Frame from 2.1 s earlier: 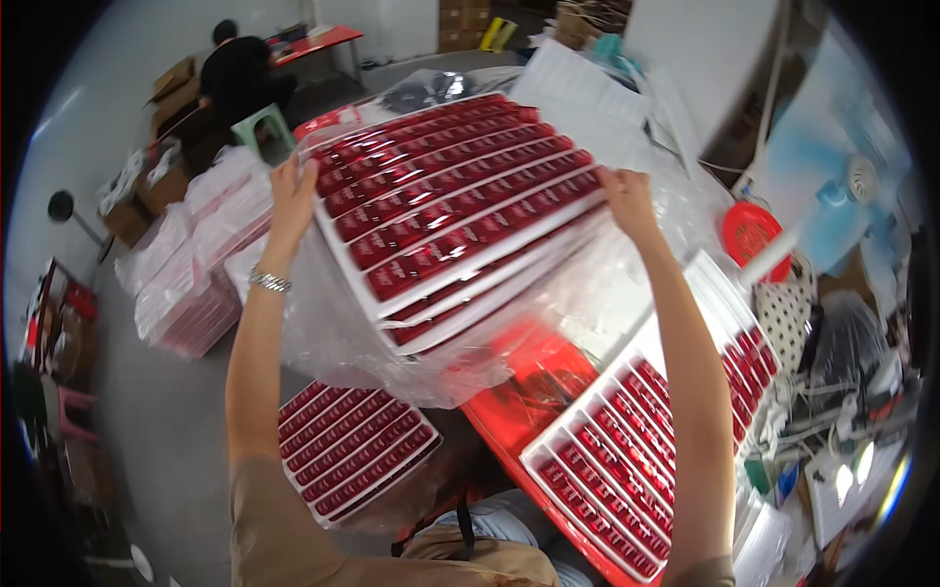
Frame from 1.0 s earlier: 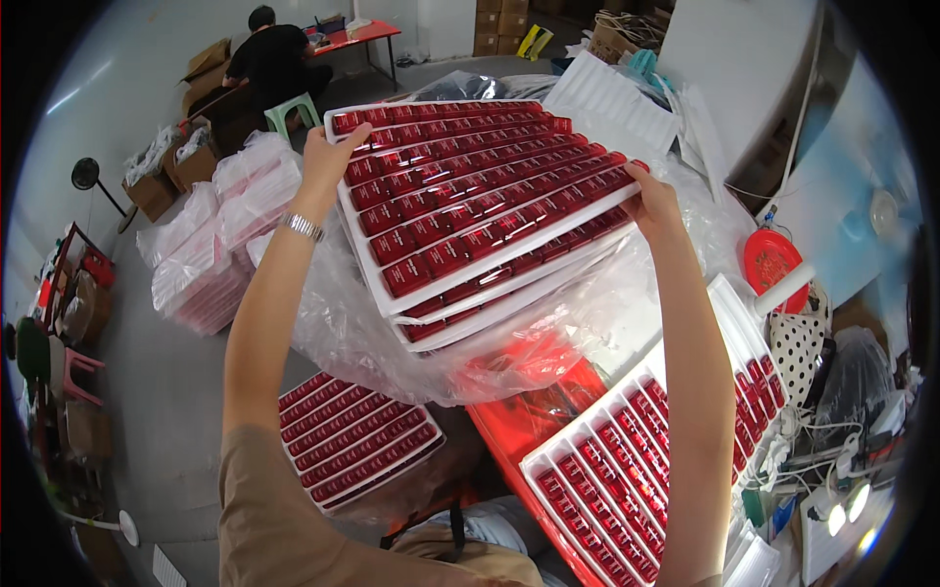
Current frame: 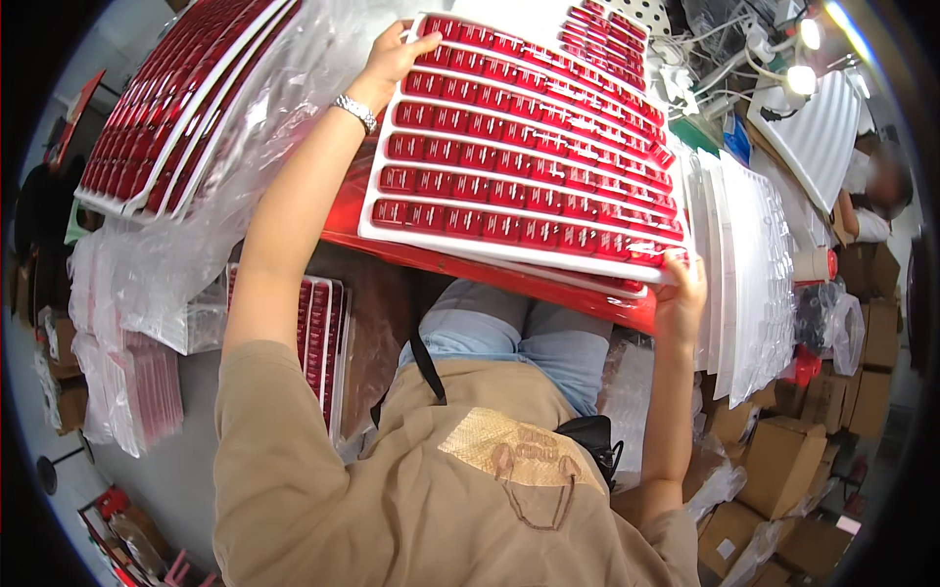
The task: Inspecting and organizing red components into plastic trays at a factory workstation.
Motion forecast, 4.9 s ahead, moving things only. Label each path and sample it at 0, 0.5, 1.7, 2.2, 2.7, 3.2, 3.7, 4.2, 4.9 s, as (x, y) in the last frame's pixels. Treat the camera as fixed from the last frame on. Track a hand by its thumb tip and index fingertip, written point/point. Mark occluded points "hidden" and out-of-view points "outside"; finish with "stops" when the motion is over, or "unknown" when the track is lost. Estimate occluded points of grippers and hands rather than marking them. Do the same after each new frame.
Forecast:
white tray of red bottles: (526, 151) (521, 175) (525, 184) stops
small red bottle: hidden (651, 130) (644, 144) (662, 137) (647, 128) (657, 139) (669, 153) (627, 128) (542, 64)
small red bottle: (661, 154) (661, 154) (661, 154) (661, 154) (661, 154) (655, 164) (695, 147) (652, 121) (542, 86)
clear plastic insert: hidden hidden hidden hidden (688, 141) (721, 171) (705, 129) (661, 112) (693, 158)
left hand: (439, 34)/(432, 28) (451, 58)/(440, 52) (638, 147)/(639, 137) (653, 146)/(660, 128) (650, 134)/(652, 123) (632, 162)/(655, 155) (688, 168)/(679, 137) (647, 146)/(640, 112) (540, 98)/(530, 46)
right hand: (673, 249)/(676, 242) (642, 285)/(647, 285) (775, 226)/(778, 222) (772, 211)/(773, 201) (696, 125)/(692, 139) (731, 175)/(717, 162) (711, 132)/(726, 153) (659, 117)/(674, 124) (708, 150)/(697, 153)

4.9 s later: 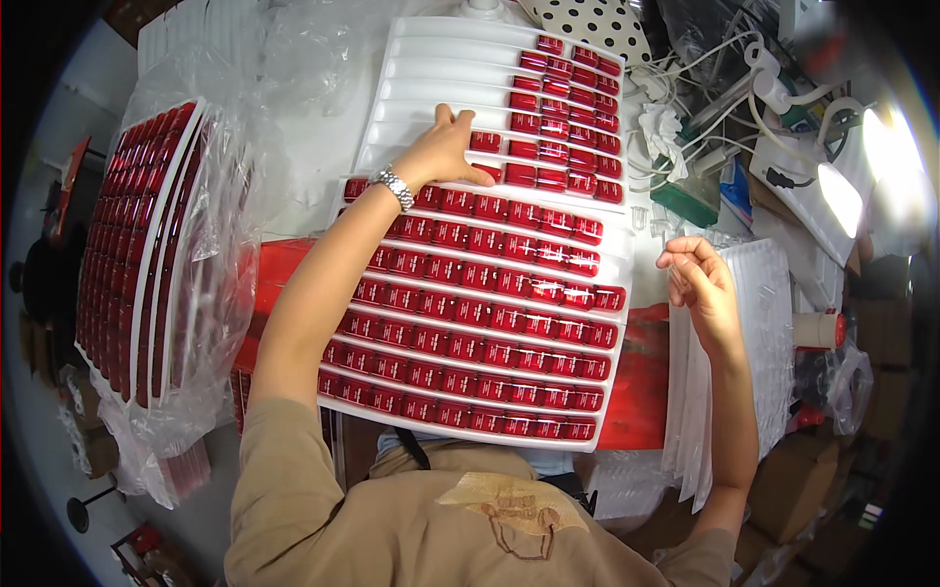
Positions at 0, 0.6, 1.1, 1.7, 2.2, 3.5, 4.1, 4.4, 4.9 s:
small red bottle: (608, 298) (615, 300) (627, 366) (614, 351) (602, 336) (495, 120) stops
small red bottle: (599, 335) (599, 335) (603, 336) (607, 339) (641, 330) (499, 97) stops
small red bottle: (592, 367) (592, 367) (592, 367) (592, 367) (592, 367) (592, 367) (592, 367) (602, 362) (594, 388)
clear plastic insert: (665, 260) (680, 303) (663, 376) (758, 287) hidden hidden hidden hidden hidden
left hand: (487, 187)/(471, 117) (606, 310)/(610, 285) (631, 400)/(644, 370) (590, 339)/(610, 318) (626, 341)/(636, 309) (501, 121)/(480, 110) (533, 161)/(529, 154) (592, 372)/(604, 353) (593, 398)/(602, 378)
right hand: (684, 248)/(671, 249) (689, 305)/(682, 290) (678, 367)/(676, 371) (758, 284)/(774, 280) (668, 324)/(678, 305) (765, 321)/(770, 315) (727, 428)/(743, 422) (673, 403)/(677, 384) (772, 357)/(781, 339)

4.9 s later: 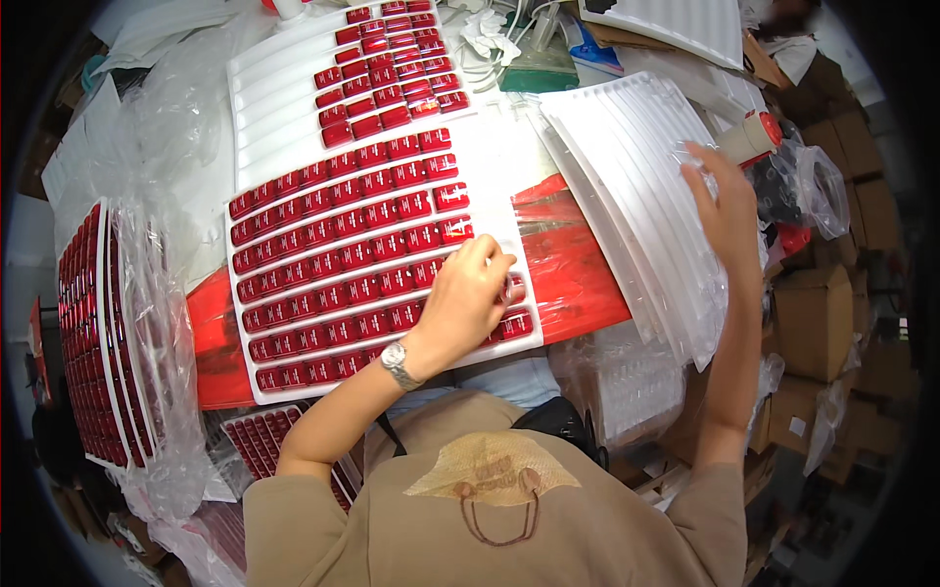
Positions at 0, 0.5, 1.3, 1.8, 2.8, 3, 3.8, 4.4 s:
small red bottle: (497, 276) (490, 306) (384, 180) (337, 126) (330, 70) (332, 72) (337, 68) (322, 66)
small red bottle: (511, 288) (528, 288) (501, 324) (333, 104) (310, 49) (319, 51) stops
small red bottle: (515, 326) (515, 326) (528, 319) (367, 100) (312, 40) (313, 40) (332, 24) (332, 24)
left hand: (515, 293)/(511, 267) (536, 311)/(532, 268) (529, 330)/(527, 309) (378, 119)/(355, 93) (325, 37)/(300, 61) (312, 18)/(288, 43) (331, 61)/(319, 54) (323, 47)/(316, 37)
right hand: (689, 170)/(689, 148) (582, 290)/(582, 296) (663, 149)/(656, 143) (546, 115)/(529, 116) (527, 168)/(518, 178) (523, 170)/(515, 178) stops

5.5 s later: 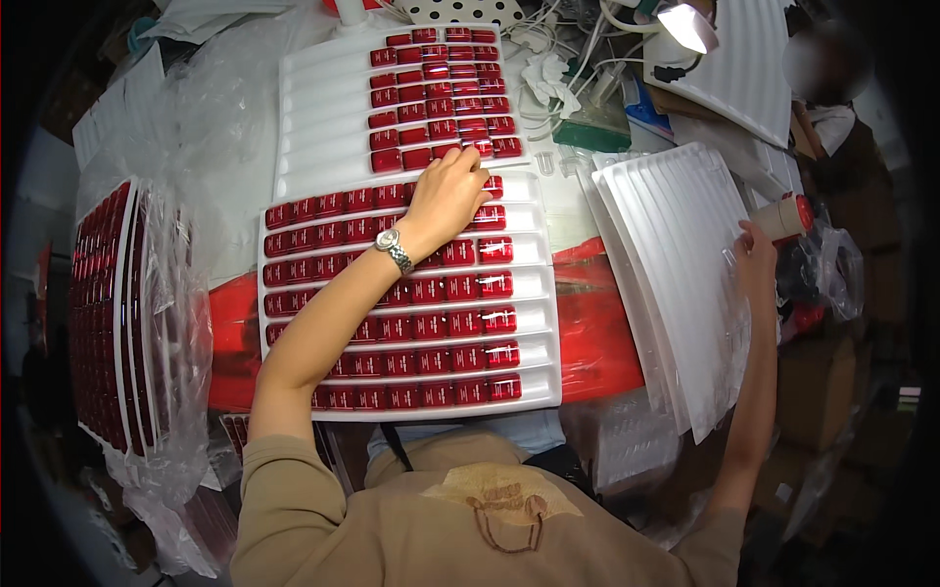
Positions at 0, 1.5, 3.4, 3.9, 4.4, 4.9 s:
small red bottle: (491, 186) (510, 190) stops
small red bottle: (489, 217) (524, 228) (515, 219) stops
small red bottle: hidden (458, 192) (457, 190) (509, 190) (469, 189) (478, 190)
left hand: (486, 200)/(487, 178) (511, 238)/(516, 215) (465, 199)/(456, 182) (505, 211)/(499, 187) (462, 195)/(463, 170) (464, 231)/(459, 206)
right hand: (739, 240)/(741, 228) (546, 205)/(547, 191) (701, 165)/(699, 149) (528, 203)/(518, 176) (744, 229)/(749, 215) (607, 197)/(600, 195)

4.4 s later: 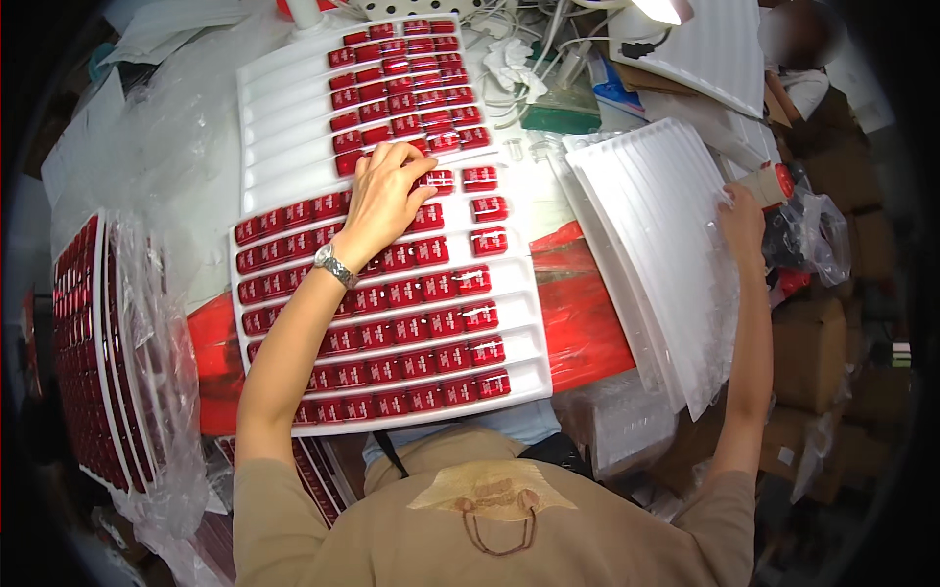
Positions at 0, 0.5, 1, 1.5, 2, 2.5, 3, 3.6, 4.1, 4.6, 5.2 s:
small red bottle: (427, 217) (431, 215) (444, 210) (464, 261) (450, 212) stops
small red bottle: (430, 251) (430, 251) (430, 251) (429, 247) (428, 244) (426, 243) (399, 246) (449, 311) (402, 272) (397, 252) (454, 247)
left hand: (430, 188)/(429, 163) (436, 226)/(429, 200) (449, 221)/(439, 202) (461, 280)/(458, 249) (423, 255)/(421, 231) (428, 262)/(420, 230) (403, 268)/(392, 235) (450, 327)/(450, 290) (407, 301)/(397, 263) (398, 268)/(391, 237) (402, 208)/(392, 178)
right hand: (724, 200)/(729, 186) (581, 178)/(574, 176) (499, 158)/(501, 176) (504, 227)/(481, 215) (658, 208)/(663, 186) (730, 229)/(735, 224) (723, 228)/(722, 219) (435, 283)/(458, 268) outside (461, 252)/(469, 220) (511, 224)/(505, 202)

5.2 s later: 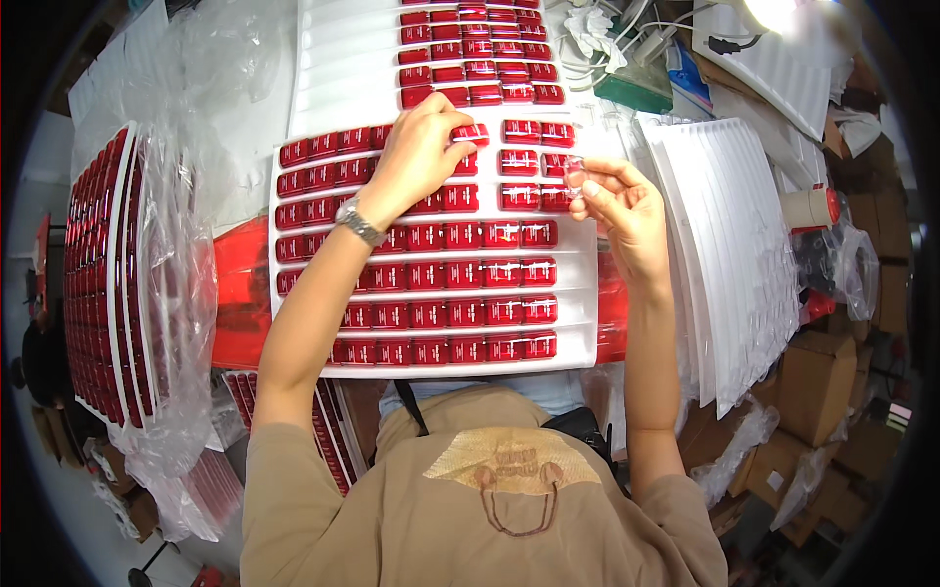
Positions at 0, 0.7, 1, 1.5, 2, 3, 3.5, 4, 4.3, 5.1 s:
small red bottle: hidden hidden (468, 162) (497, 194) (491, 161) stops
small red bottle: hidden hidden hidden hidden hidden (458, 180) (450, 161) stops
small red bottle: (460, 198) (460, 198) (460, 198) (460, 198) (460, 198) (463, 198) (464, 198) (462, 202) (485, 196) hidden
left hand: (467, 150)/(460, 119) (457, 136)/(459, 113) (471, 139)/(470, 108) (489, 211)/(496, 180) (465, 164)/(462, 138) (477, 190)/(463, 158) (464, 210)/(460, 187) (465, 218)/(462, 195) (469, 209)/(469, 178) (463, 226)/(457, 197)
right hand: (587, 183)/(581, 160) (748, 227)/(760, 210) (767, 227)/(775, 214) (505, 203)/(524, 169) (757, 265)/(775, 246) (467, 178)/(484, 160) (576, 189)/(576, 172) (633, 293)/(659, 224) (758, 251)/(765, 236) (485, 191)/(494, 176)

